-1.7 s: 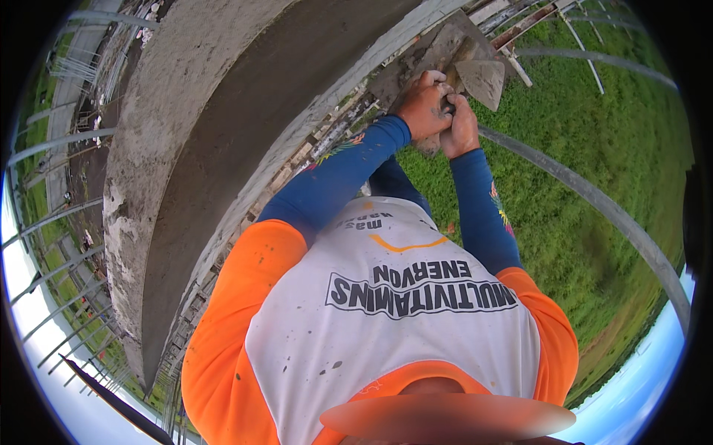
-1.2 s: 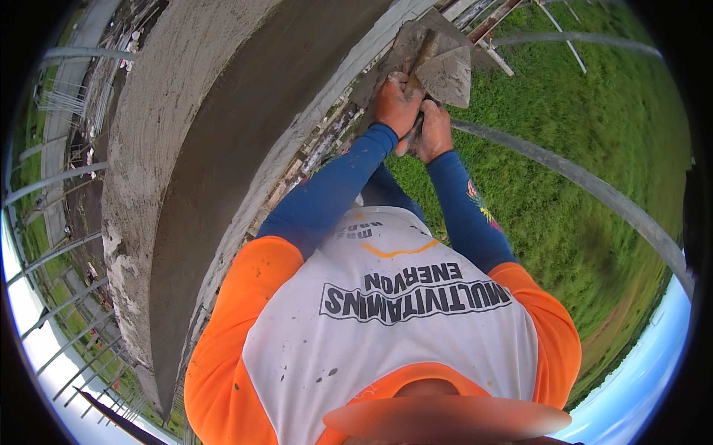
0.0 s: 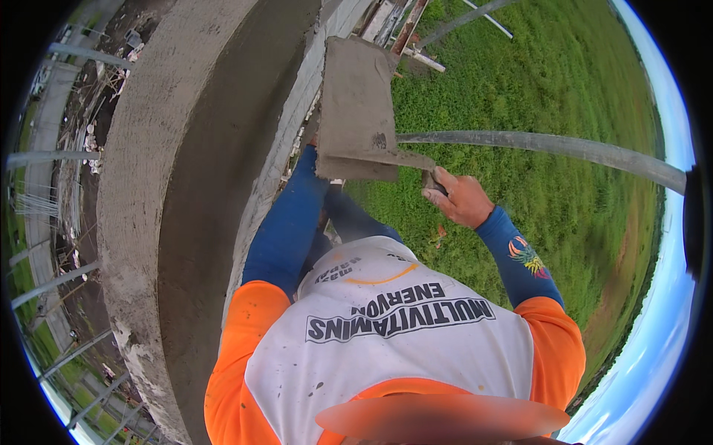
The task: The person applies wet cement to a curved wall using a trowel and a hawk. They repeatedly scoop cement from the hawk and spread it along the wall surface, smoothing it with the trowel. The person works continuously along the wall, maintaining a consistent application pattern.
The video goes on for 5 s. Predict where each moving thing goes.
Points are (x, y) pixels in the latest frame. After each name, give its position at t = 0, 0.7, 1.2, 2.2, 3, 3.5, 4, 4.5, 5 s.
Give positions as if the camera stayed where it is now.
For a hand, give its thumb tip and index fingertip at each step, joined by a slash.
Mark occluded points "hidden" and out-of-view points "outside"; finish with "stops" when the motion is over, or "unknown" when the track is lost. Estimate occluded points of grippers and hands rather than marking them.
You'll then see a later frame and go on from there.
pointed steel trowel: (390, 159) (406, 73) (431, 106) (416, 107) (275, 105) (299, 83) (288, 59) (284, 83) (267, 75)
rectangular plastering float with wooden handle: (358, 108) (360, 104) (385, 92) (340, 139) (262, 261) (261, 265) (257, 275) (260, 267) (263, 261)
left hand: (354, 103)/(366, 97) (380, 94)/(390, 84) (391, 108)/(400, 93) (341, 142)/(349, 116) (259, 274)/(253, 258) (258, 283)/(252, 269) (255, 289)/(252, 275) (256, 287)/(248, 273) (262, 280)/(250, 262)
right hand: (428, 185)/(433, 166) (422, 126)/(431, 125) (452, 145)/(454, 119) (433, 123)/(432, 97) (319, 88)/(303, 64) (352, 68)/(334, 37) (339, 33)/(333, 22) (344, 48)/(328, 30) (353, 60)/(336, 38)

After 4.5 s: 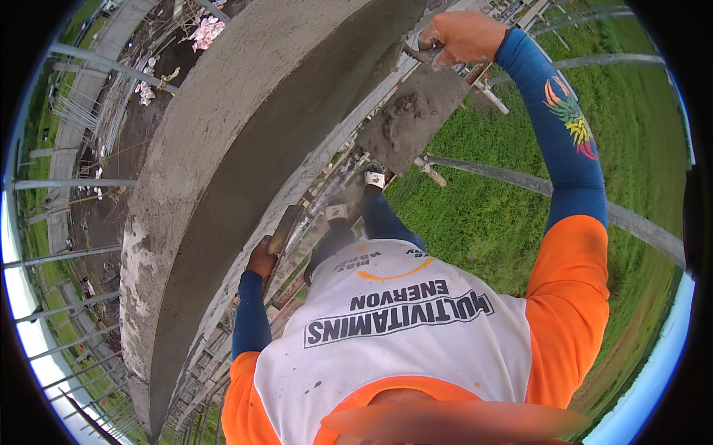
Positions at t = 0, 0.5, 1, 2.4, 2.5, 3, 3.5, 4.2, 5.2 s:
pointed steel trowel: (377, 69) (368, 56) (467, 94) (479, 160) (488, 153) (530, 132) (539, 116) (498, 116) (344, 72)
rectangular plastering float with wooden handle: (284, 236) (290, 230) (382, 160) (440, 106) (439, 103) (446, 120) (459, 137) (459, 158) (397, 169)
left hand: (274, 254)/(271, 237) (283, 248)/(277, 228) (376, 163)/(378, 139) (429, 104)/(427, 76) (431, 108)/(432, 80) (430, 131)/(440, 105) (454, 135)/(471, 128) (464, 159)/(476, 161) (385, 171)/(392, 155)
right hand: (438, 58)/(428, 38) (447, 69)/(435, 46) (465, 147)/(467, 144) (487, 193)/(497, 190) (495, 188)/(505, 186) (524, 169)/(533, 164) (540, 153)/(550, 146) (520, 147)/(528, 137) (398, 70)/(393, 42)

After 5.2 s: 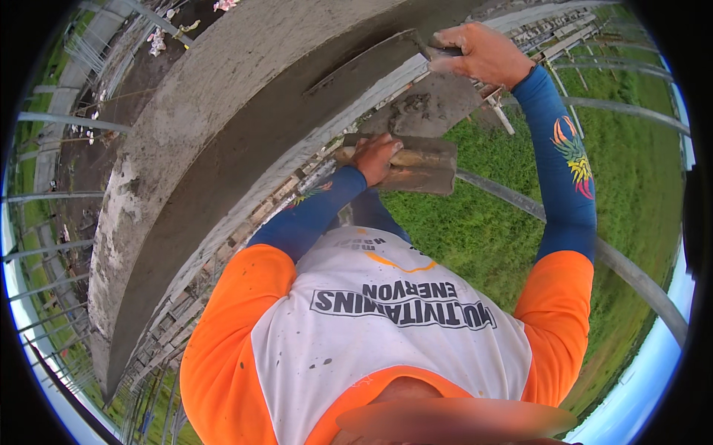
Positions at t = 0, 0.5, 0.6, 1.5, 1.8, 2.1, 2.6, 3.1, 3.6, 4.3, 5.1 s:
pointed steel trowel: (379, 53) (386, 105) (380, 106) (463, 127) (481, 148) (551, 130) (518, 159) (503, 127) (358, 122) (449, 51) (425, 118)
rectangular plastering float with wooden handle: (401, 162) (405, 146) (402, 146) (442, 130) (445, 126) (456, 130) (463, 118) (429, 127) (342, 173) (350, 176) (422, 144)
left hand: (389, 162)/(399, 147) (391, 151)/(397, 133) (389, 151)/(394, 133) (454, 140)/(464, 144) (456, 127)/(465, 128) (461, 116)/(467, 111) (467, 106)/(474, 100) (429, 113)/(438, 112) (323, 182)/(332, 163) (335, 182)/(342, 155) (428, 151)/(420, 149)
right hand: (433, 65)/(434, 38) (429, 121)/(439, 106) (422, 128)/(431, 117) (489, 157)/(486, 161) (502, 181)/(501, 190) (532, 175)/(537, 174) (498, 188)/(514, 179) (506, 162)/(519, 146) (409, 138)/(412, 116) (472, 104)/(472, 88) (415, 162)/(415, 157)

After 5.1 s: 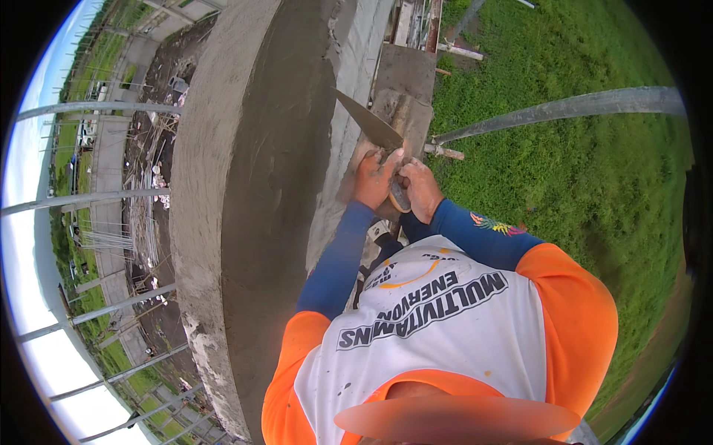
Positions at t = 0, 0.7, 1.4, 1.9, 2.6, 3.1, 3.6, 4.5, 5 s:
pointed steel trowel: (377, 128) (327, 172) (310, 279) (312, 300) (320, 306) (337, 325) (326, 319) (336, 332) (329, 320)
rectangular plastering float with wooden handle: (392, 150) (352, 128) (264, 220) (315, 46) (259, 258) (266, 269) (314, 101) (300, 286) (308, 142)
left hand: (398, 154)/(395, 155) (358, 189)/(349, 183) (324, 297)/(314, 297) (328, 317)/(320, 320) (336, 321)/(328, 327) (352, 341)/(343, 347) (343, 334)/(339, 343) (353, 343)/(346, 348) (343, 334)/(340, 340)
right hand: (399, 168)/(397, 163) (349, 132)/(351, 133) (280, 242)/(281, 217) (311, 53)/(318, 38) (280, 276)/(274, 252) (294, 280)/(283, 255) (309, 119)/(314, 109) (322, 286)/(308, 264) (318, 93)/(312, 113)

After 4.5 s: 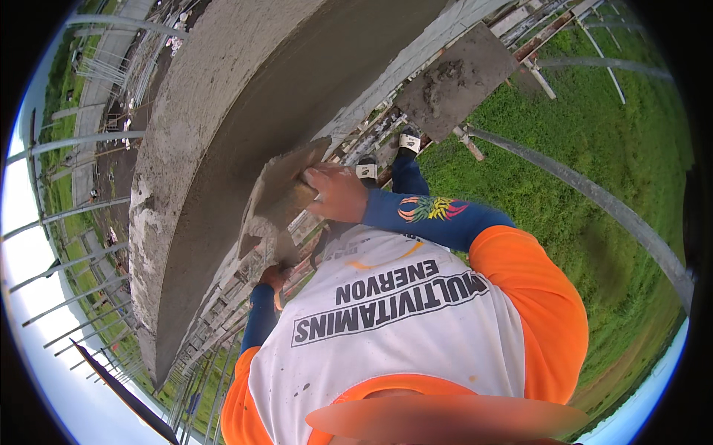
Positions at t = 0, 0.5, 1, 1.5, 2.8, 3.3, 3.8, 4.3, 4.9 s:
pointed steel trowel: (281, 249) (280, 234) (264, 263) (267, 256) (268, 245) (277, 232) (287, 222) (295, 239) (287, 240)
rectangular plastering float with wooden handle: (282, 192) (378, 53) (301, 170) (319, 136) (334, 111) (465, 41) (437, 85) (341, 73) (328, 112)
left hand: (292, 269)/(282, 269) (288, 255)/(280, 259) (273, 284)/(265, 291) (276, 277)/(272, 286) (275, 268)/(269, 270) (283, 253)/(278, 260) (291, 246)/(280, 252) (296, 265)/(289, 268) (293, 264)/(287, 270)
right hand: (304, 204)/(303, 174) (422, 18)/(401, 31) (314, 163)/(302, 173) (342, 118)/(321, 118) (358, 97)/(336, 95) (520, 13)/(487, 3) (419, 94)/(419, 86) (324, 113)/(328, 93) (351, 115)/(338, 99)

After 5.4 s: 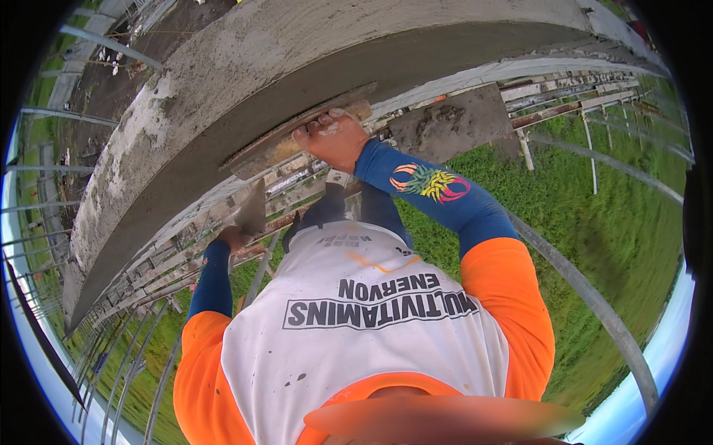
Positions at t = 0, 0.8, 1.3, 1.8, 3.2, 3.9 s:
pointed steel trowel: (252, 211) (247, 210) (328, 172) (459, 130) (431, 143) (384, 139)
rectangular plastering float with wooden handle: (295, 136) (374, 107) (486, 157) (424, 163) (375, 147) (355, 160)
left hand: (252, 239)/(239, 240) (245, 235)/(231, 235) (305, 193)/(296, 180) (444, 154)/(427, 138) (377, 149)/(374, 133) (349, 165)/(354, 148)
right hand: (315, 138)/(306, 129) (383, 113)/(380, 106) (478, 161)/(488, 163) (441, 152)/(442, 158) (418, 158)/(417, 161) (391, 150)/(392, 153)

